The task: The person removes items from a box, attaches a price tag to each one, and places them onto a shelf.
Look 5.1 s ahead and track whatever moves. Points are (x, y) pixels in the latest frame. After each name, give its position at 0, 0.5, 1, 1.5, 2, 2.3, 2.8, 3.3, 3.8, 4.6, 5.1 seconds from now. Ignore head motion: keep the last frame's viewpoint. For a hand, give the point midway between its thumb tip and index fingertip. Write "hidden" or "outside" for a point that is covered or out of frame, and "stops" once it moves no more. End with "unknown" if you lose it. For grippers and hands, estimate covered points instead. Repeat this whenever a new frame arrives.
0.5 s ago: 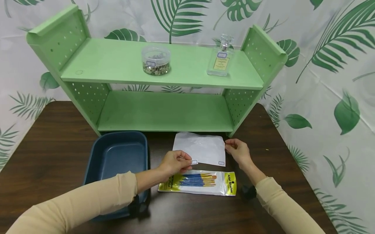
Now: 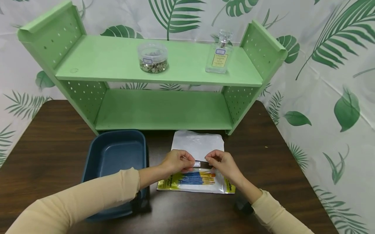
small white price tag sticker: (197, 164) (197, 172) (194, 176) (191, 178) stops
left hand: (196, 163) (196, 172) (192, 175) (189, 177) (188, 177) (189, 176) (189, 174) (188, 174) stops
right hand: (208, 158) (202, 171) (198, 176) (196, 177) (196, 177) (196, 177) (196, 176) (205, 168) (231, 139) (256, 101) (252, 100)

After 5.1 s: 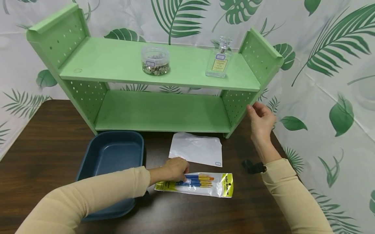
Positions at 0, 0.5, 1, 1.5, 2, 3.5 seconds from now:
pack of blue paintbrushes: (194, 184) (197, 185) (198, 162) (184, 127) (170, 119) (165, 117)
left hand: (187, 178) (189, 178) (192, 160) (178, 123) (166, 114) (161, 113)

